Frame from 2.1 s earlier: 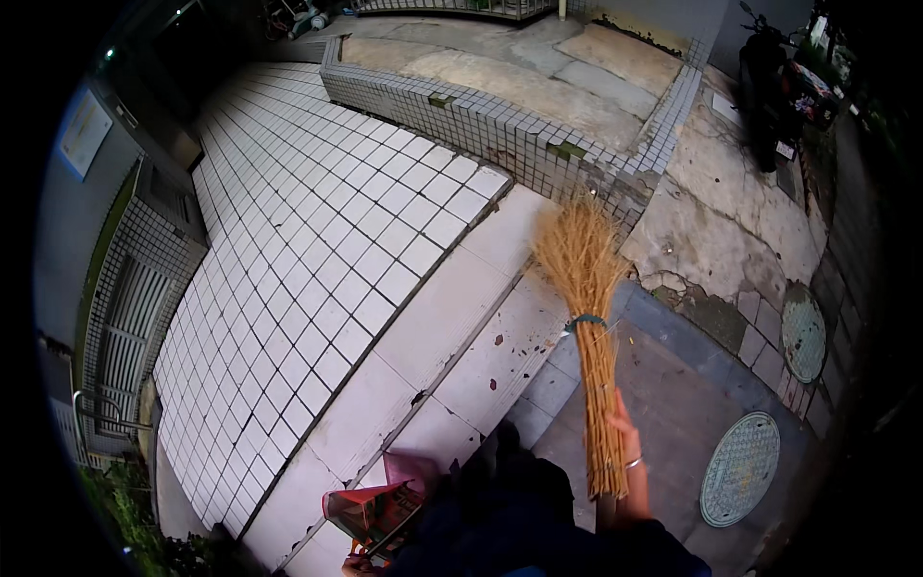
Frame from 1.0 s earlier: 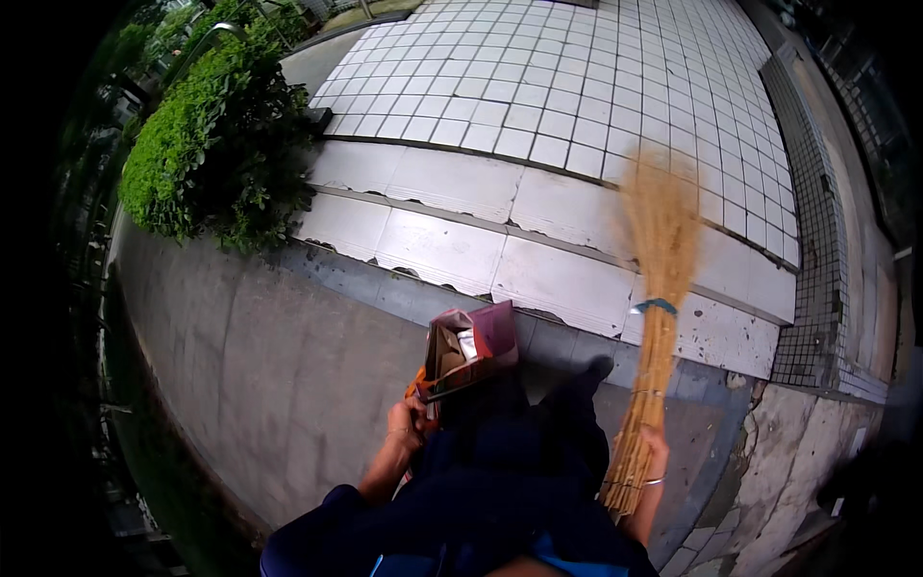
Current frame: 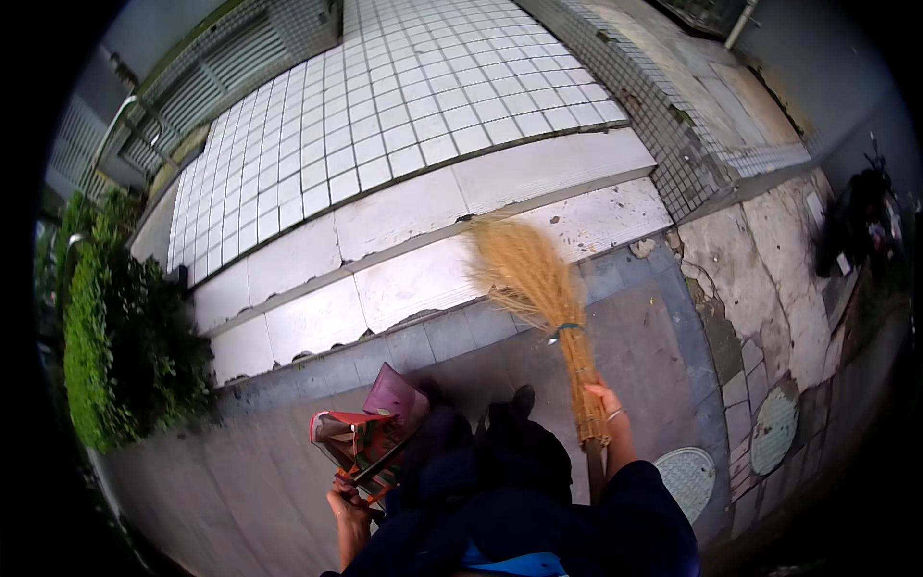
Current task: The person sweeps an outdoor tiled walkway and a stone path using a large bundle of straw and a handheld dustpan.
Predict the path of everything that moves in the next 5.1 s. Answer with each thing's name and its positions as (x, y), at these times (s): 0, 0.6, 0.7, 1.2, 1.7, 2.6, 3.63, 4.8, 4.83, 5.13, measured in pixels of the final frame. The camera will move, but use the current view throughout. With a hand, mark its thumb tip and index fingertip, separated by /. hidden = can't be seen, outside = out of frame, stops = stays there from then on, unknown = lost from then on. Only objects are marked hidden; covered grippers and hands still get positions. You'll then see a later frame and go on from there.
straw broom: (567, 330) (630, 304) (631, 300) (659, 258) (691, 263) (695, 275) (702, 336) (622, 384) (638, 380) (708, 368)
purple dustpan with red patterned bag: (375, 433) (447, 384) (450, 374) (468, 312) (479, 293) (503, 285) (511, 311) (465, 516) (464, 514) (501, 468)
left hand: (346, 486)/(342, 483) (387, 436)/(386, 434) (391, 419)/(390, 419) (402, 356)/(400, 355) (404, 329)/(407, 318) (439, 311)/(441, 304) (459, 360)/(458, 359) (449, 557)/(448, 563) (447, 554)/(446, 559) (471, 523)/(470, 519)
right hand: (587, 387)/(586, 369) (629, 376)/(634, 359) (632, 362)/(634, 347) (657, 327)/(655, 315) (679, 317)/(673, 307) (690, 338)/(686, 329) (724, 412)/(717, 398) (641, 429)/(635, 415) (654, 428)/(647, 414) (708, 423)/(704, 408)

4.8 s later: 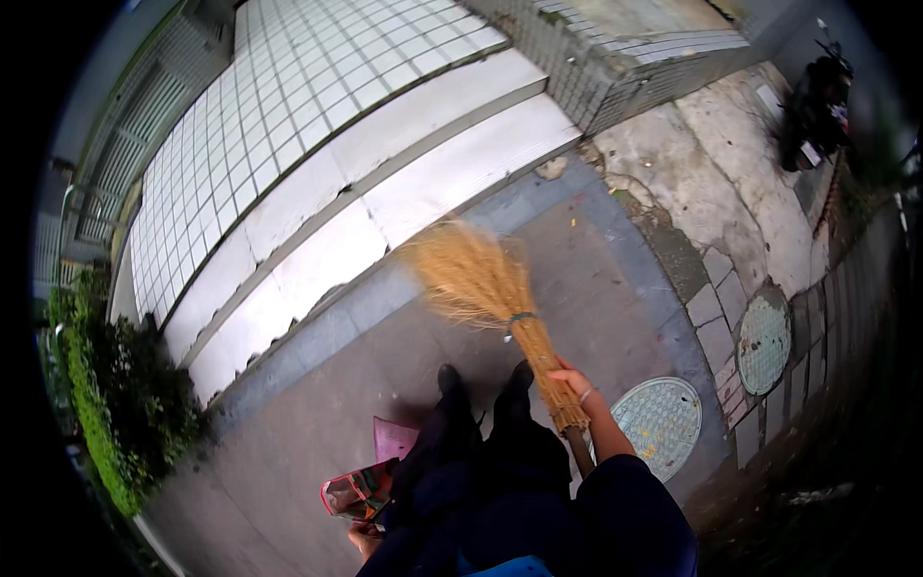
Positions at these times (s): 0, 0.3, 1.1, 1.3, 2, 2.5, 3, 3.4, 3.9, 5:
straw broom: (522, 319) (613, 294) (668, 270) (688, 260) (698, 207) (646, 198) (721, 217) (701, 250) (706, 257) (708, 253)
purple dustpan with red patterned bag: (371, 479) (388, 431) (428, 292) (442, 263) (473, 213) (482, 202) (479, 189) (487, 197) (509, 185) (517, 175)
left hand: (358, 520)/(359, 525) (365, 488)/(365, 484) (387, 349)/(386, 344) (402, 318)/(403, 318) (433, 251)/(429, 247) (445, 233)/(444, 229) (450, 218)/(450, 220) (456, 216)/(456, 217) (467, 200)/(468, 198) (485, 185)/(487, 184)
right hand: (547, 376)/(548, 358) (621, 365)/(622, 343) (680, 338)/(678, 326) (710, 344)/(705, 324) (731, 263)/(718, 257) (688, 253)/(679, 246) (750, 270)/(741, 264) (725, 297)/(719, 292) stops

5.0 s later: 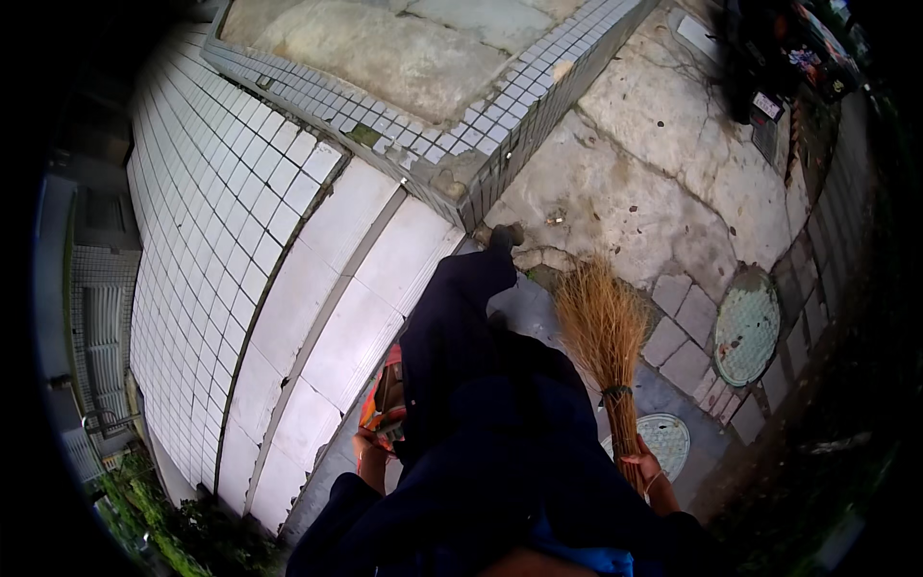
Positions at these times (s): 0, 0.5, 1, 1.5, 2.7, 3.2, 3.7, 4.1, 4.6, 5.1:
purple dustpan with red patterned bag: (387, 400) (383, 380) (383, 374) (384, 373) (385, 365) stops
left hand: (363, 432)/(364, 436) (360, 422)/(359, 426) (359, 417)/(357, 425) (357, 416)/(355, 423) (358, 409)/(355, 413) (355, 406)/(354, 409) (356, 405)/(356, 407) (358, 402)/(355, 407) (351, 400)/(350, 405) (351, 402)/(350, 407)

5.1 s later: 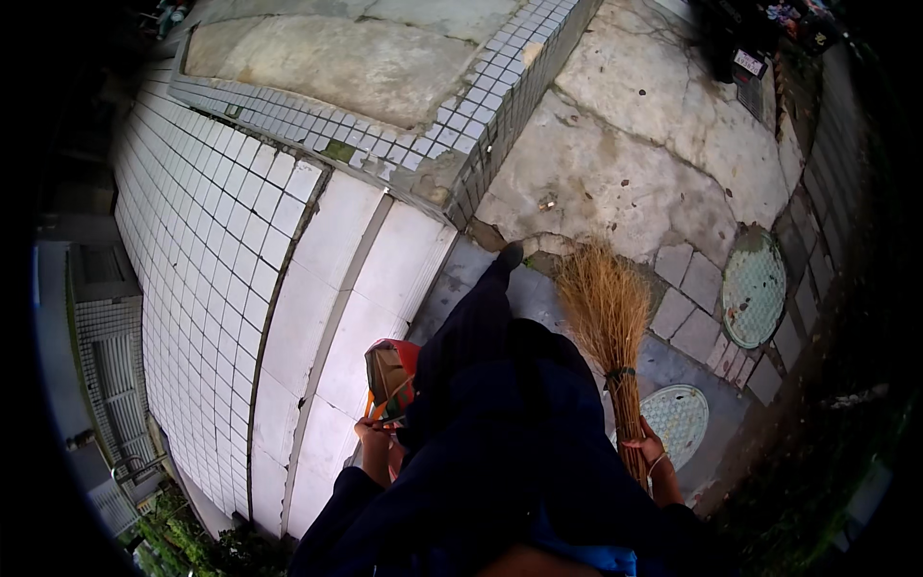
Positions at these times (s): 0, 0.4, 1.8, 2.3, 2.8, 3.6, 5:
straw broom: (622, 375) (621, 375) (619, 378) (585, 292) (562, 312) (576, 341) (634, 485)
purple dustpan with red patterned bag: (391, 375) (393, 372) (391, 369) (394, 375) (384, 385) (394, 383) (429, 423)
left hand: (366, 418)/(367, 423) (367, 414)/(366, 419) (368, 410)/(367, 414) (368, 405)/(373, 407) (355, 428)/(355, 437) (342, 428)/(343, 428) (381, 457)/(376, 454)
right hand: (629, 440)/(639, 415) (629, 442)/(639, 416) (625, 444)/(637, 418) (586, 373)/(586, 341) (584, 376)/(568, 372) (574, 407)/(573, 386) (606, 549)/(621, 527)

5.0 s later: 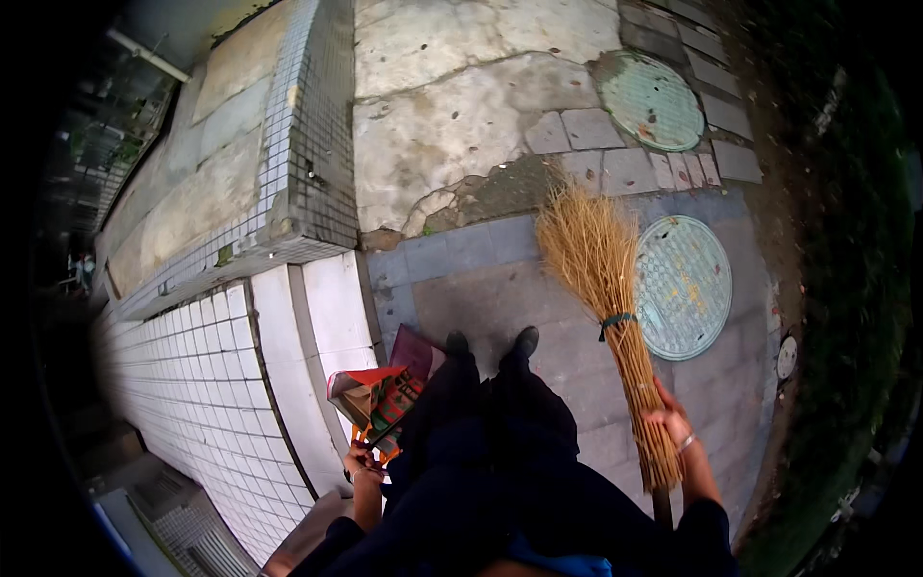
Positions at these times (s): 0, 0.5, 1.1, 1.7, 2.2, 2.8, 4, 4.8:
straw broom: (617, 322) (475, 320) (555, 240) (531, 144) (402, 82) (439, 19) (418, 8) outside
purple dustpan with red patterned bag: (387, 394) (404, 394) (388, 369) (371, 221) (354, 155) (349, 75) (363, 42) (390, 22)
left hand: (362, 448)/(358, 447) (381, 451)/(377, 452) (372, 434)/(366, 425) (333, 296)/(332, 302) (318, 200)/(317, 200) (313, 109)/(311, 113) (305, 57)/(303, 58) (340, 28)/(341, 29)
right hand: (646, 414)/(653, 379) (526, 368)/(518, 346) (603, 335)/(598, 304) (558, 193)/(546, 193) (436, 104)/(436, 104) (468, 34)/(474, 40) (422, 21)/(422, 27) (490, 14)/(500, 26)

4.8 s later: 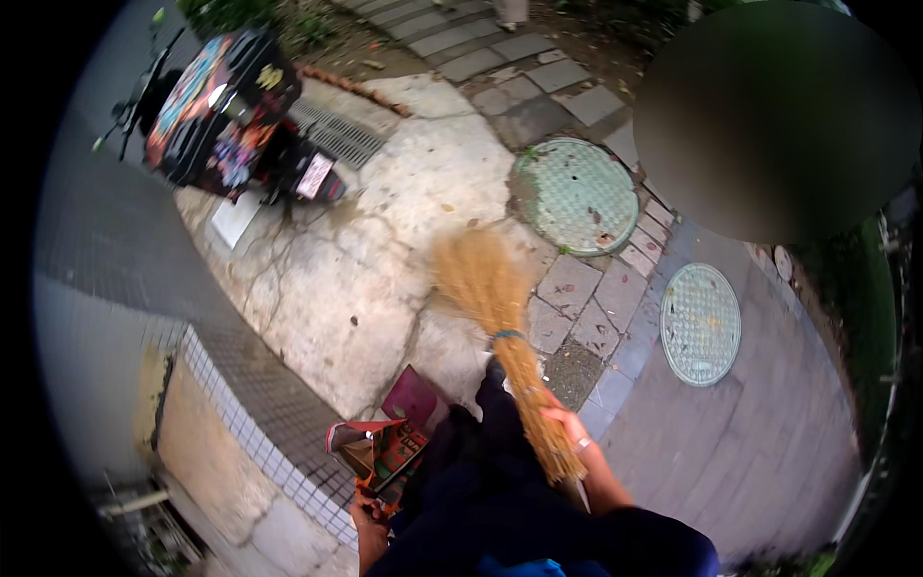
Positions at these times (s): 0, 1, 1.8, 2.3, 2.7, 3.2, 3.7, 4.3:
straw broom: (506, 336) (585, 352) (633, 390) (586, 305) (644, 297) (662, 234) (705, 261) (687, 212)
purple dustpan with red patterned bag: (389, 439) (396, 360) (437, 384) (467, 349) (484, 294) (526, 241) (573, 224) (613, 192)
left hand: (368, 500)/(365, 495) (354, 405)/(349, 412) (378, 417)/(375, 410) (404, 380)/(408, 371) (428, 321)/(434, 312) (485, 263)/(480, 259) (527, 226)/(527, 225) (582, 178)/(581, 178)
right hand: (543, 411)/(538, 390) (589, 392)/(586, 379) (621, 448)/(622, 435) (586, 360)/(585, 342) (640, 335)/(637, 329) (662, 284)/(657, 276) (700, 290)/(694, 287) (688, 243)/(683, 245)

